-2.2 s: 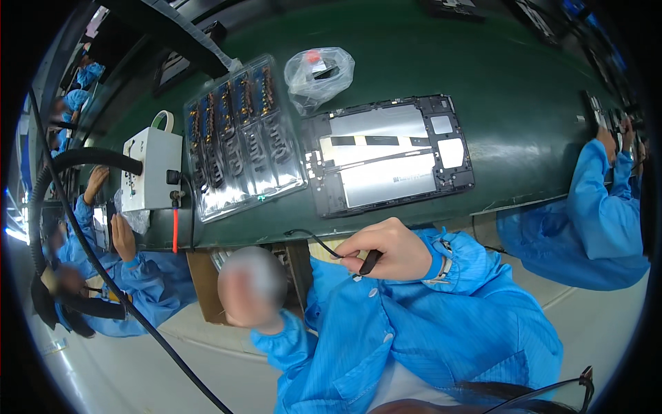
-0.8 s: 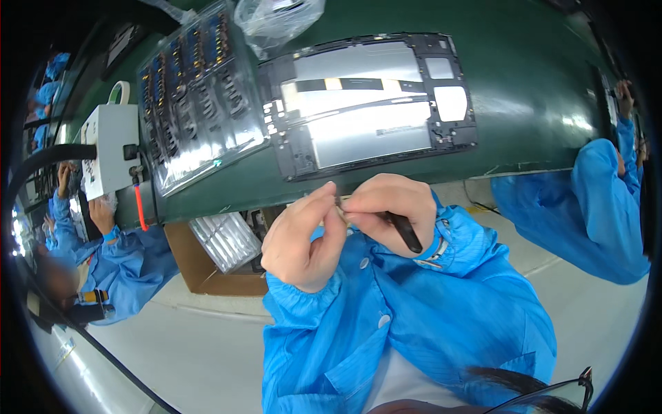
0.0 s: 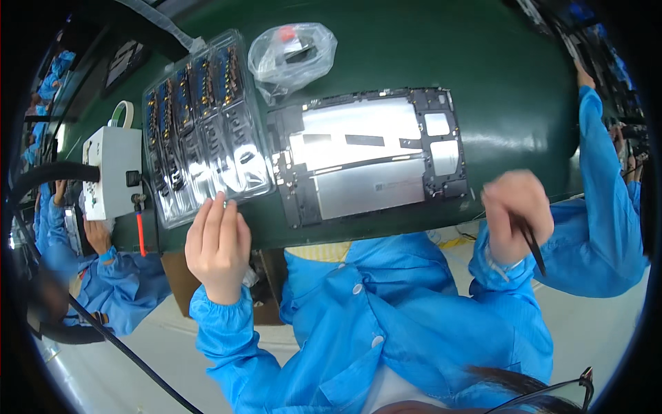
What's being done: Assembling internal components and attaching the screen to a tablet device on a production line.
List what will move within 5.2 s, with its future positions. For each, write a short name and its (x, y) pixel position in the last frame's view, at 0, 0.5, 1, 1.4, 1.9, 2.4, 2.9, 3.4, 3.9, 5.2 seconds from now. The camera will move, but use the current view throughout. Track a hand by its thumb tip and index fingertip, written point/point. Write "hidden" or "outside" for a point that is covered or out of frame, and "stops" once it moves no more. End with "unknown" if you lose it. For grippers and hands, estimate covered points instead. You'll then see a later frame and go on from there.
open tablet assembly with silver back plate: (367, 155) (367, 155) (367, 155) (367, 155) (367, 155) (367, 155) (367, 155) (368, 161) (372, 181) (364, 192)
black tweezers: (529, 240) (376, 133) (385, 142) (473, 126) (487, 124) (474, 112) (477, 106) (382, 131) (385, 137) (395, 122)
thin black flex cable with small board: (480, 205) (363, 98) (376, 96) (437, 108) (445, 106) (439, 104) (431, 102) hidden hidden hidden
left hand: (233, 212)/(235, 202) (349, 117)/(358, 79) (350, 121)/(367, 76) (341, 125)/(369, 86) (338, 137)/(365, 112) (350, 136)/(372, 114) (390, 152)/(403, 111) (378, 264)/(386, 242) (390, 237)/(390, 210) (424, 202)/(427, 188)
right hand: (474, 202)/(479, 190) (389, 117)/(375, 101) (395, 119)/(385, 99) (452, 130)/(445, 100) (457, 119)/(455, 106) (444, 113)/(450, 83) (446, 100)/(454, 74) (397, 119)/(371, 91) (395, 140)/(371, 110) (408, 128)/(379, 98)

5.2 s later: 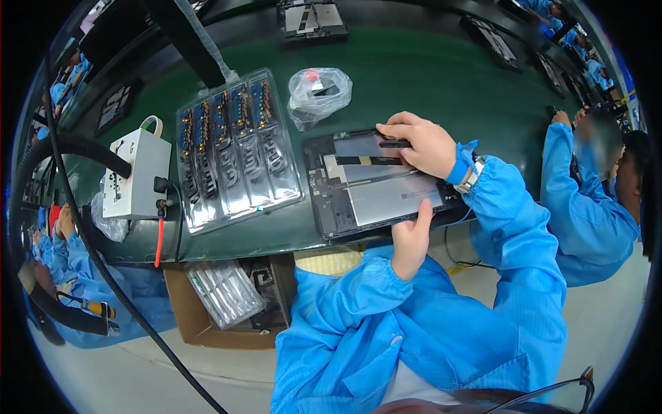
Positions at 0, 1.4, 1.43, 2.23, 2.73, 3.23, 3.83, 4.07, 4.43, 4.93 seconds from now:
open tablet assembly with silver back plate: (383, 181) (397, 19) stops
open tablet assembly with silver back plate: (492, 41) (492, 41) (492, 41) (476, 19) (493, 84) (459, 119) (396, 165) (387, 173) (383, 170) (380, 173)
black tweezers: (395, 144) hidden hidden hidden hidden hidden (470, 173) (461, 196) (468, 195) (359, 73)
left hand: (423, 201)/(424, 192) (407, 179)/(427, 143) (409, 179)/(429, 144) (407, 178)/(423, 142) (405, 167)/(415, 130) (421, 205)/(404, 161) (363, 234)/(330, 202) (322, 232)/(310, 221) (322, 229)/(304, 213) (349, 138)/(339, 113)
right hand: (405, 147)/(382, 126) (441, 40)/(443, 33) (464, 40)/(466, 38) (486, 45)/(489, 56) (474, 130)/(478, 143) (473, 99)/(471, 90) (457, 183)/(460, 143) (450, 210)/(456, 163) (457, 196)/(461, 163) (338, 76)/(338, 86)

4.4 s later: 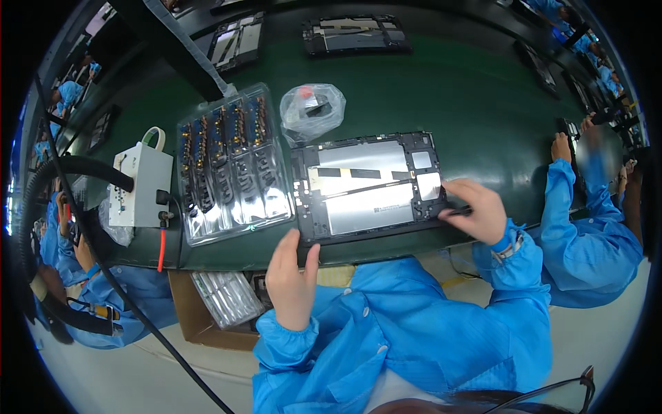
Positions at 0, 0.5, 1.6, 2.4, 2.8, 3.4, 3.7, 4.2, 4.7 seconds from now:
black tweezers: (457, 209) (346, 89) (393, 109) (154, 303) (167, 304) (421, 180) (402, 124) (401, 133) (403, 134)
left hand: (310, 243)/(291, 228) (338, 153)/(329, 128) (332, 145)/(324, 117) (162, 315)/(157, 298) (152, 343)/(139, 321) (259, 229)/(261, 197) (358, 152)/(354, 135) (356, 157)/(358, 137) (354, 158)/(348, 130)
right hand: (446, 211)/(450, 176) (324, 93)/(325, 102) (364, 122)/(357, 111) (158, 326)/(156, 319) (150, 316)/(149, 316) (383, 193)/(375, 184) (382, 137)/(379, 129) (380, 142)/(375, 133) (382, 143)/(377, 134)

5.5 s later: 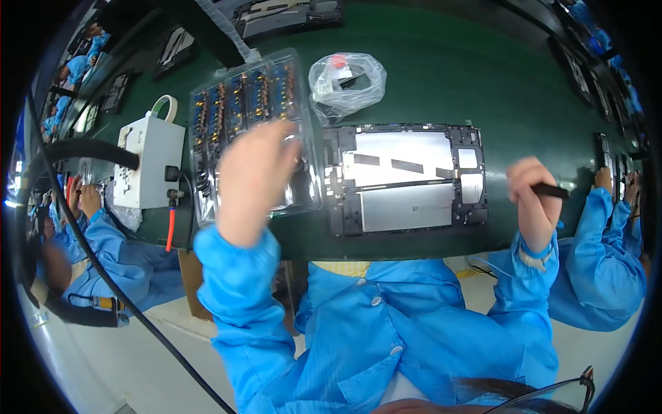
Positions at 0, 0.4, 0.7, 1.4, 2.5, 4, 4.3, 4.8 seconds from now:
black tweezers: (546, 190) (525, 239) (515, 237) (420, 240) (426, 281) (458, 276) (443, 295) (474, 288)
thin black flex cable with small board: hidden hidden hidden (384, 239) (381, 237) (399, 249) (390, 250) (416, 258)
left hand: (291, 141)/(289, 128) (224, 89)/(232, 80) (216, 89)/(218, 86) (378, 283)/(388, 276) (205, 287)/(201, 282) (392, 250)/(388, 245) (379, 248)/(377, 244) (253, 220)/(253, 215)
right hand: (518, 182)/(511, 185) (499, 227)/(492, 224) (486, 226)/(478, 225) (383, 236)/(367, 224) (400, 269)/(393, 255) (400, 260)/(404, 247) (391, 263)/(396, 254) (424, 256)/(427, 252)

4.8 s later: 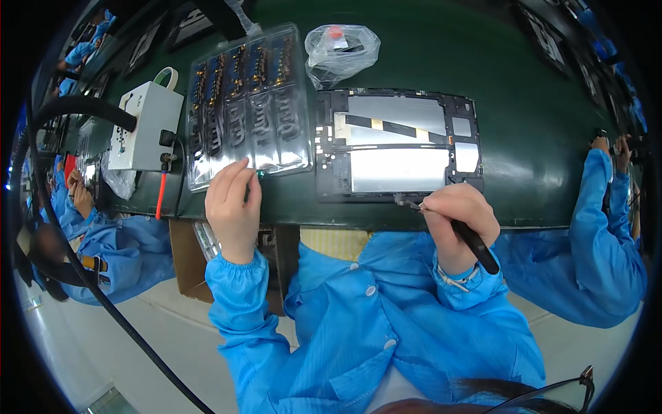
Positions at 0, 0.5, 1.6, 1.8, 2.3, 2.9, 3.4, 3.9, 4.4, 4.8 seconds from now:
open tablet assembly with silver back plate: (399, 145) (399, 145) (399, 145) (399, 145) (399, 145) (399, 145) (399, 145) (399, 145) (392, 157) (393, 174)
black tweezers: (473, 244) (538, 180) (411, 131) (496, 118) (499, 122) (481, 115) (466, 109) (472, 105) (405, 117) (411, 133)
thin black flex cable with small board: (412, 205) (498, 149) (411, 83) (436, 96) (469, 96) (462, 99) (460, 102) (456, 107) stops
left hand: (248, 177)/(249, 171) (248, 191)/(256, 171) (376, 105)/(407, 70) (376, 113)/(407, 79) (375, 122)/(406, 98) (376, 124)/(400, 105) (403, 124)/(404, 121) (407, 128)/(411, 122) (376, 217)/(397, 209) (371, 221)/(393, 209)
right hand: (420, 210)/(423, 201) (498, 144)/(495, 129) (419, 118)/(411, 100) (470, 114)/(464, 89) (476, 119)/(478, 107) (468, 115)/(471, 104) (463, 111)/(466, 102) (466, 106)/(471, 94) (421, 107)/(404, 87) (418, 125)/(397, 112)

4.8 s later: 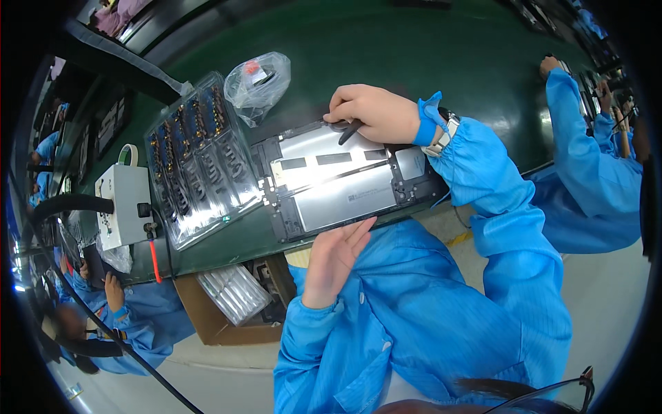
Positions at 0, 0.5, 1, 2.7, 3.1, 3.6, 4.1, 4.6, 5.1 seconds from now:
open tablet assembly with silver back plate: (346, 176) (349, 174) (459, 141) (352, 152) (385, 115) (240, 6) (219, 32) (205, 37) (205, 37)
black tweezers: (350, 131) (344, 116) hidden (447, 132) (504, 113) hidden hidden hidden hidden
left hand: (337, 227)/(358, 208) (361, 205)/(337, 184) (422, 201)/(466, 179) (299, 251)/(279, 227) (337, 229)/(316, 191) (406, 229)/(412, 222) (409, 238)/(415, 231) (405, 238)/(409, 230) (407, 240)/(410, 234)
right hand: (354, 121)/(329, 117) (352, 121)/(325, 118) (411, 13)/outside (436, 136)/(431, 105) (486, 108)/(469, 92) outside (264, 14)/(272, 19) (354, 14)/outside (352, 8)/outside

